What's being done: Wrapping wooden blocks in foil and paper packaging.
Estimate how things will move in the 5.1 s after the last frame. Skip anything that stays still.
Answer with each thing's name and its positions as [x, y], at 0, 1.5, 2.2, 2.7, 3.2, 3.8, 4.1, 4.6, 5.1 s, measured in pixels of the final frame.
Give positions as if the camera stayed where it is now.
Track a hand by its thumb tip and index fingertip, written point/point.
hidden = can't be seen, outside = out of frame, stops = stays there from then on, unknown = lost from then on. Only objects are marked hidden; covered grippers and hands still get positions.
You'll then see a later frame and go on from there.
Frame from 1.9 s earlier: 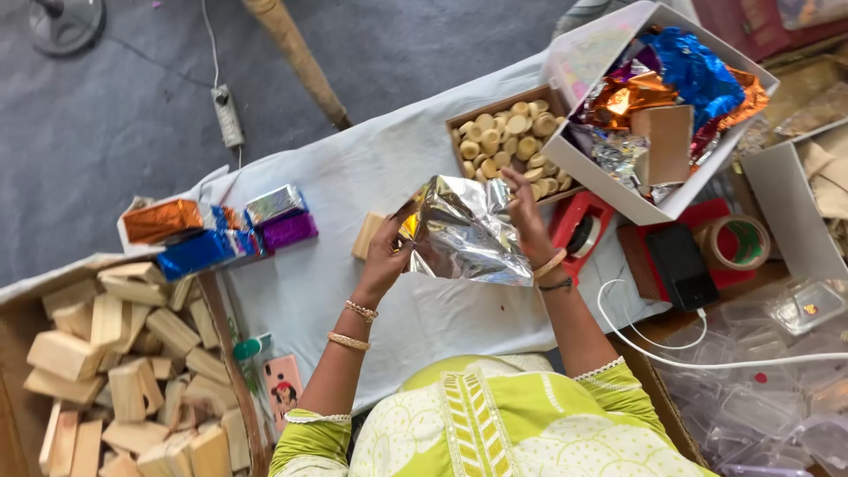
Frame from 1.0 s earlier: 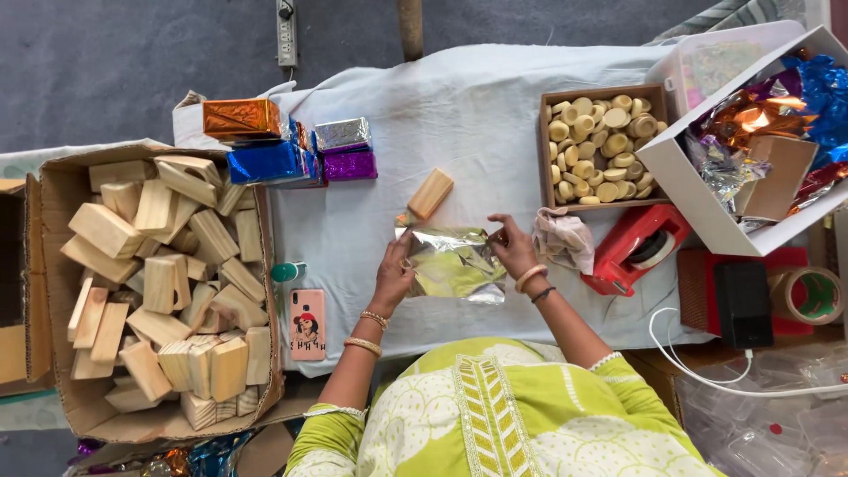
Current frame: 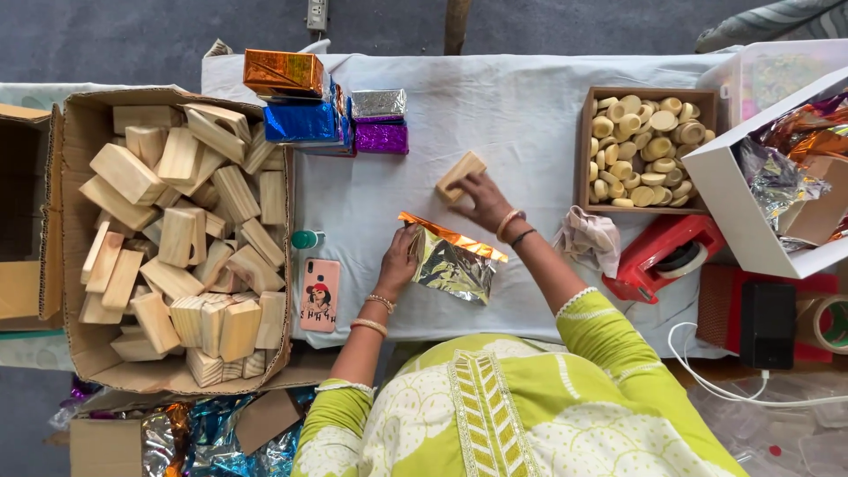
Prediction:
orange and silver foil sheet: [453, 258] [462, 230] [460, 217] [467, 222] [464, 217] [466, 219] [467, 194] [464, 213] [458, 208]
rectangular wooden block: [460, 178] [468, 196] [461, 200] [469, 205] [464, 198] [466, 202] [465, 204] [467, 195] [459, 191]
left hand: [411, 255]/[415, 223] [464, 172]/[480, 150] [468, 146]/[464, 147] [459, 189]/[455, 188] [450, 219]/[446, 192] [448, 220]/[450, 188] [445, 223]/[452, 190] [447, 224]/[439, 187] [446, 225]/[437, 170]
right hand: [453, 209]/[450, 188] [463, 219]/[475, 192] [469, 216]/[467, 185] [469, 210]/[476, 180] [470, 208]/[481, 193] [476, 211]/[482, 182] [483, 186]/[487, 180] [471, 203]/[477, 184] [475, 200]/[472, 182]

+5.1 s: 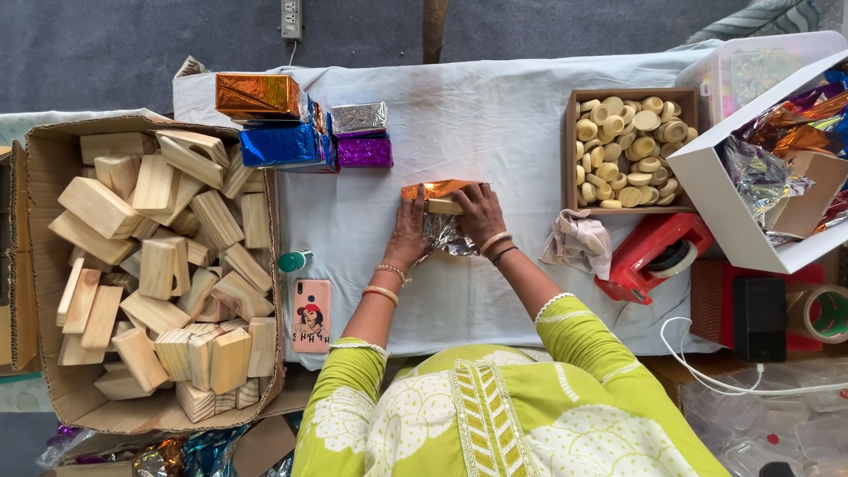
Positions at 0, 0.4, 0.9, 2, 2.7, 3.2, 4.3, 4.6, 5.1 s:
left hand: [431, 239]/[419, 185] [435, 234]/[423, 191] [433, 228]/[428, 184] [427, 226]/[428, 214] [418, 233]/[411, 180] [411, 214]/[416, 202] [428, 235]/[427, 222] [425, 230]/[432, 207] [423, 220]/[429, 207]
right hand: [460, 212]/[454, 196] [463, 222]/[472, 198] [462, 218]/[470, 195] [469, 218]/[467, 190] [465, 220]/[459, 176] [460, 219]/[459, 186] [469, 230]/[468, 223] [467, 222]/[462, 191] [467, 221]/[461, 200]

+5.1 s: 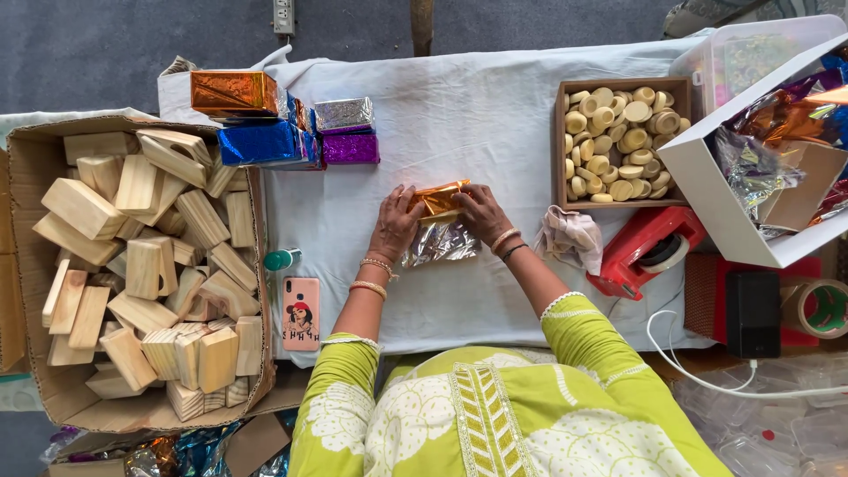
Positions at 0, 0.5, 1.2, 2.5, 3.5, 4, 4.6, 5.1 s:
orange and silver foil sheet: [441, 221] [440, 220] [439, 221] [439, 203] [434, 201] stops
left hand: [415, 215]/[421, 202] [416, 220]/[418, 214] [414, 224]/[418, 219] [436, 224]/[436, 211] [411, 203]/[404, 195] [401, 200]/[397, 196] [400, 204]/[408, 196] [410, 210]/[406, 193]
right hand: [459, 215]/[453, 195] [462, 215]/[459, 204] [462, 220]/[454, 205] [459, 219]/[457, 209] [452, 189]/[459, 186] [457, 184]/[468, 175] [463, 186]/[452, 186] [456, 190]/[448, 182]

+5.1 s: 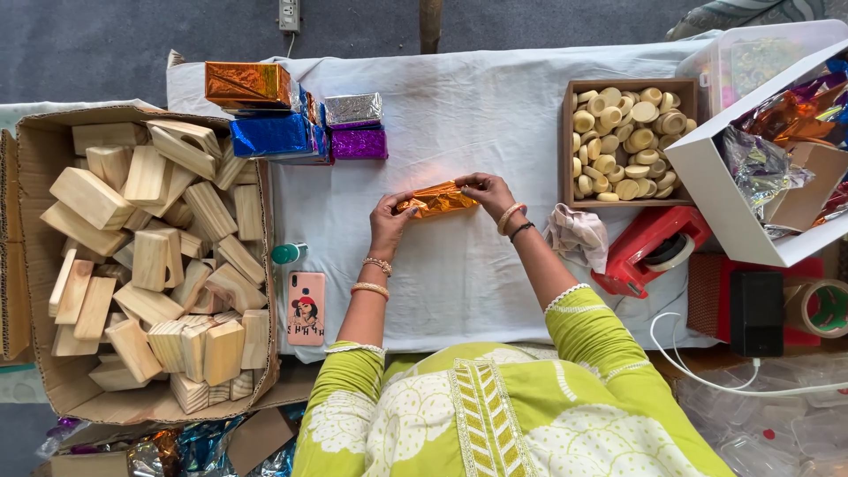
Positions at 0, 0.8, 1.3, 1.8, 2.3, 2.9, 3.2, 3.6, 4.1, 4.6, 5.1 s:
left hand: [417, 209]/[414, 191] [412, 200]/[406, 204] [412, 203]/[405, 207] [404, 205]/[397, 195] [438, 215]/[443, 199] stops
right hand: [464, 190]/[456, 182] [464, 188]/[473, 186] [462, 192]/[460, 182] [462, 191]/[471, 188] [464, 191]/[472, 188] [481, 192]/[486, 186] [541, 235]/[548, 231] [643, 289]/[653, 286] [637, 283]/[642, 285] [634, 292]/[639, 294] [623, 297]/[640, 300]

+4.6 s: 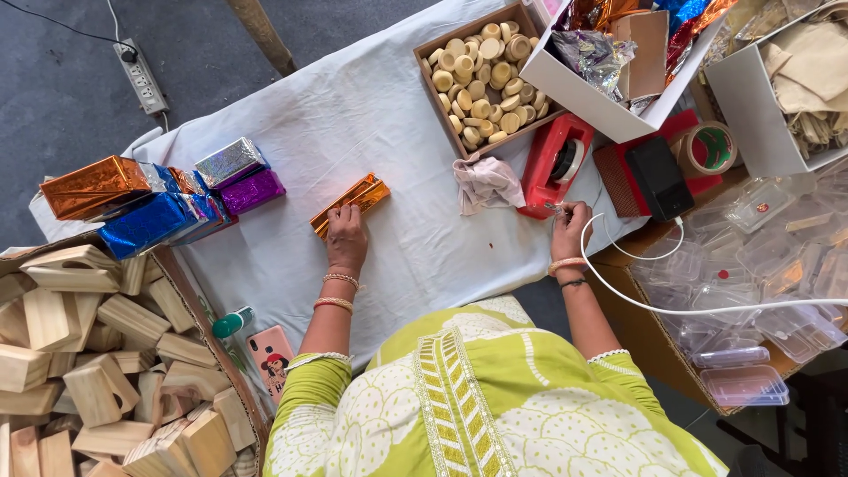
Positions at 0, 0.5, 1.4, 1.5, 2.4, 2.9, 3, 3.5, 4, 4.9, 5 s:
orange and silver foil sheet: [351, 203] [352, 203] [352, 201] [351, 205] [349, 204] [349, 206] [348, 204] [349, 203] [364, 188] [364, 197] [364, 195]
rectangular wooden block: [351, 203] [352, 203] [352, 201] [351, 205] [349, 204] [349, 206] [348, 204] [349, 203] [364, 188] [365, 200] [365, 198]
left hand: [352, 221]/[354, 206] [352, 221]/[353, 207] [357, 225]/[356, 208] [359, 222]/[356, 206] [357, 225]/[355, 207] [356, 222]/[353, 204] [356, 222]/[353, 206] [353, 226]/[351, 205] [367, 215]/[342, 195] [365, 198]/[358, 187] [364, 197]/[358, 186]
right hand: [558, 208]/[563, 208] [555, 215]/[571, 212] [518, 223]/[519, 222] [482, 221]/[484, 221] [353, 197]/[355, 193] [357, 192]/[360, 178] [359, 184]/[359, 173] [362, 201]/[363, 171] [380, 203]/[387, 193] [372, 206]/[359, 184] [372, 207]/[358, 183]

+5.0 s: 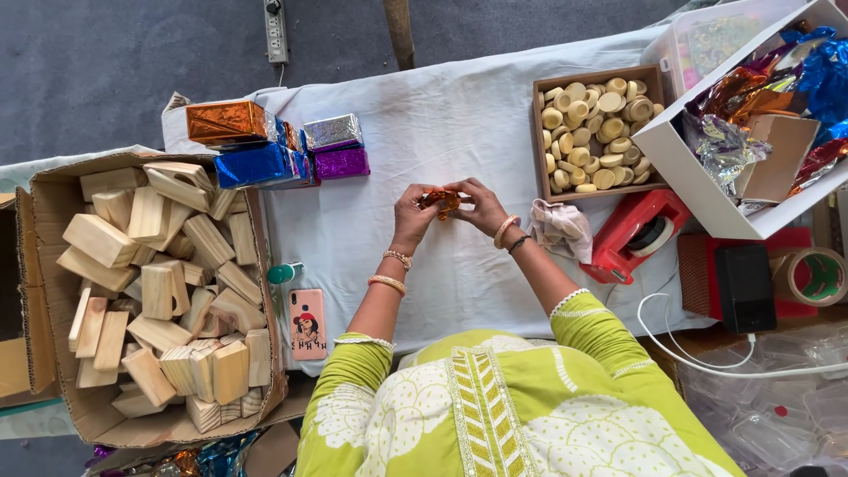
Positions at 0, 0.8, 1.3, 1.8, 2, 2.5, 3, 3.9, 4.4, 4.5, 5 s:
right hand: [447, 215]/[442, 189] [449, 202]/[453, 185] [450, 196]/[451, 178] [448, 194]/[445, 176] [449, 194]/[445, 179] [451, 195]/[439, 187] [454, 186]/[445, 174] [450, 189]/[443, 185] [455, 212]/[443, 195] stops

